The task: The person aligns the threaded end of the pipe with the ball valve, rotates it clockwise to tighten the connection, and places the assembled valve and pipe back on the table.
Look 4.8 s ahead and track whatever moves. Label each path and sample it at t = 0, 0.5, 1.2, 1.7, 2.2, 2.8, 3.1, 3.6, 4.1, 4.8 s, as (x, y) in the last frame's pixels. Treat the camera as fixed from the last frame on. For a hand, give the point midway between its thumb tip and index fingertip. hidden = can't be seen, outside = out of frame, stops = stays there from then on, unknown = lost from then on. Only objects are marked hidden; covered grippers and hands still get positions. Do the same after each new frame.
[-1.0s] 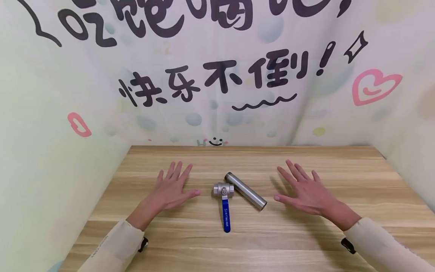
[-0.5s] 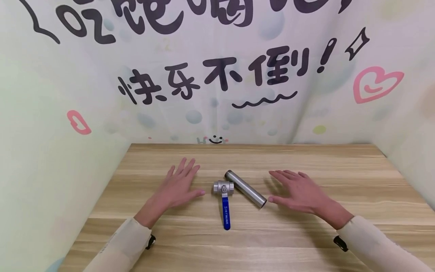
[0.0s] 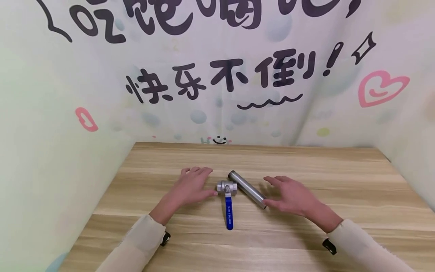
steel ball valve with blue handle: (228, 195) (228, 195) (228, 195) (229, 195) (229, 193) (225, 180) (221, 178) (217, 176) stops
threaded steel pipe: (248, 190) (248, 190) (249, 188) (249, 187) (253, 178) (258, 170) (258, 168) (255, 171) stops
left hand: (214, 181) (223, 184) (228, 188) (228, 188) (228, 184) (222, 173) (220, 170) stops
right hand: (263, 190) (258, 192) (253, 197) (255, 196) (260, 181) (268, 168) (271, 166) (268, 169) stops

